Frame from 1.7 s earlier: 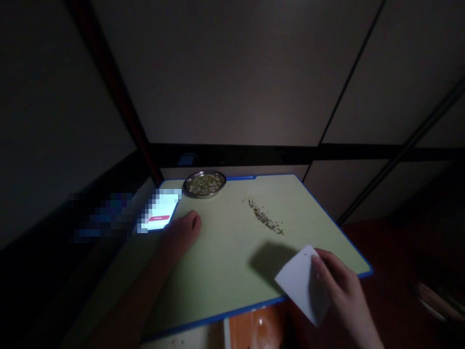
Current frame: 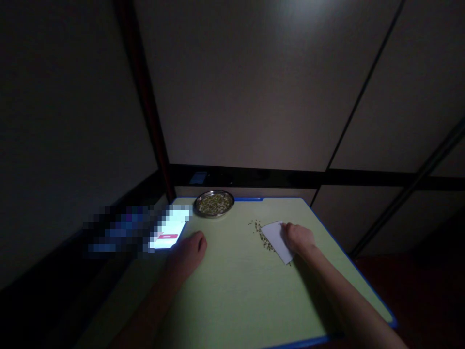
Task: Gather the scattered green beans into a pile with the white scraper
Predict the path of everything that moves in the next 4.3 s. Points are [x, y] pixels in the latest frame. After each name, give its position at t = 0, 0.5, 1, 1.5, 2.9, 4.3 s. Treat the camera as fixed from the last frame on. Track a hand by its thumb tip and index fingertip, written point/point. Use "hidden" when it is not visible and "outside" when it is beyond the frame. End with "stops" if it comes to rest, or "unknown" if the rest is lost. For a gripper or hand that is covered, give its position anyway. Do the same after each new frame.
white plastic scraper: [278, 239] [284, 229] [280, 238] [294, 235] [286, 232] [305, 242]
loose green beans: [264, 239] [271, 243] [267, 241] [275, 245] stops
right hand: [282, 226]/[289, 233] [292, 215]/[297, 222] [287, 223]/[292, 230] [301, 222]/[305, 231] [294, 220]/[298, 227] [315, 231]/[318, 238]

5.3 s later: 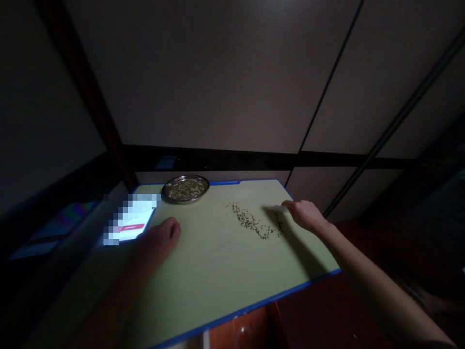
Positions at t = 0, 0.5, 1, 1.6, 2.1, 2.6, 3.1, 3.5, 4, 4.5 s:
white plastic scraper: [285, 211] [291, 231] [294, 245] [306, 253] [293, 246] [290, 245] [279, 253] [264, 239] [295, 246] [286, 243]
right hand: [290, 208]/[283, 206] [310, 236]/[297, 230] [308, 244]/[298, 242] [315, 242]/[305, 234] [301, 234]/[293, 229] [298, 233]/[290, 230] [286, 236]/[284, 236] [270, 225]/[268, 226] [302, 229]/[301, 227] [293, 229]/[294, 228]

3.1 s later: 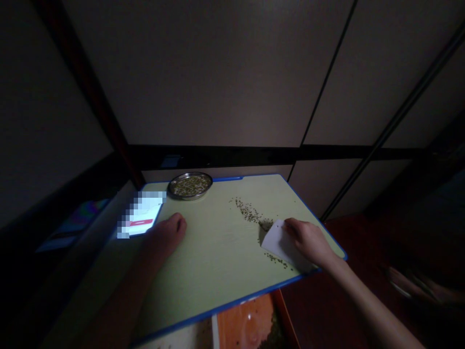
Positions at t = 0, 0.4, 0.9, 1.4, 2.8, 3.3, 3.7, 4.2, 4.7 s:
white plastic scraper: [283, 244] [267, 231] [298, 237] [289, 235] [285, 229] [292, 230] [286, 227] [296, 234] [300, 241]
right hand: [289, 228]/[287, 228] [273, 217]/[271, 219] [304, 220]/[304, 219] [295, 221]/[297, 220] [299, 219]/[297, 221] [308, 221]/[305, 224] [301, 219]/[298, 221] [312, 226]/[309, 229] [307, 224]/[306, 225]

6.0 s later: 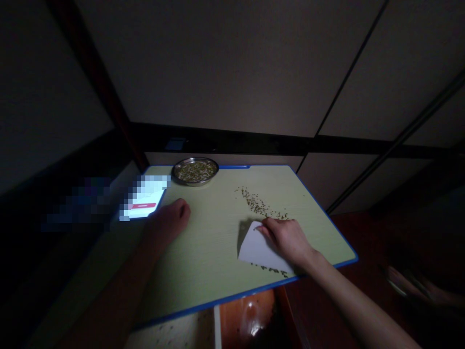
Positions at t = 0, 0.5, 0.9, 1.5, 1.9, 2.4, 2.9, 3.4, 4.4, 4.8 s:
white plastic scraper: [260, 248] [256, 266] [256, 268] [300, 213] [306, 221] [250, 219] [256, 212] [256, 210] [244, 201] [225, 186]
loose green beans: [259, 206] [259, 206] [259, 206] [259, 206] [259, 206] [235, 218] [227, 221] stops
left hand: [188, 207]/[184, 212] [188, 207]/[184, 213] [188, 207]/[184, 212] [188, 207]/[185, 212] [189, 207]/[185, 212] [188, 208]/[186, 214] [186, 206]/[185, 211] [179, 202]/[179, 208] [151, 199]/[155, 205] [147, 199]/[151, 203]
right hand: [261, 229]/[266, 232] [248, 243]/[257, 244] [248, 245]/[255, 246] [305, 200]/[308, 199] [314, 208]/[312, 205] [256, 203]/[257, 200] [261, 196]/[262, 194] [263, 196]/[264, 195] [250, 185]/[252, 183] [231, 180]/[228, 178]

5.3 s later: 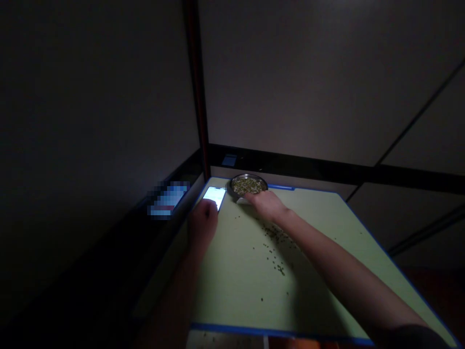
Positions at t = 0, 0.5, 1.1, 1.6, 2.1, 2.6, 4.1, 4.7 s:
white plastic scraper: [245, 202] [242, 207] [240, 214] [242, 251] [277, 229] [258, 243] [295, 233] [346, 269]
loose green beans: [275, 240] [275, 240] [275, 240] [275, 240] [275, 240] [282, 261] [289, 232] [289, 232]
right hand: [256, 204]/[248, 200] [251, 210]/[246, 209] [247, 211]/[246, 212] [255, 248]/[244, 252] [278, 215]/[274, 214] [257, 228]/[251, 231] [295, 219]/[294, 222] [349, 255]/[337, 255]

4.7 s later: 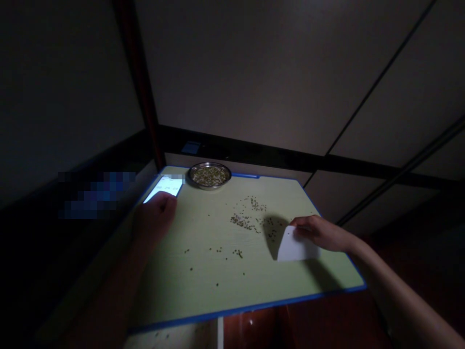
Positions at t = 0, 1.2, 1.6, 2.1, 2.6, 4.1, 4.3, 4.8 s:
white plastic scraper: [296, 245] [320, 210] [292, 213] [310, 210] [288, 217] [189, 212] [190, 204] [188, 242]
left hand: [174, 200]/[174, 204] [178, 202]/[177, 207] [178, 201]/[177, 207] [179, 202]/[179, 207] [180, 202]/[178, 207] [164, 196]/[168, 202] [159, 195]/[162, 200] [158, 197]/[162, 203]
right hand: [299, 232]/[291, 234] [319, 196]/[319, 195] [289, 199]/[286, 197] [312, 198]/[310, 195] [290, 203]/[290, 199] [197, 206]/[201, 207] [195, 203]/[200, 202] [188, 244]/[188, 245]

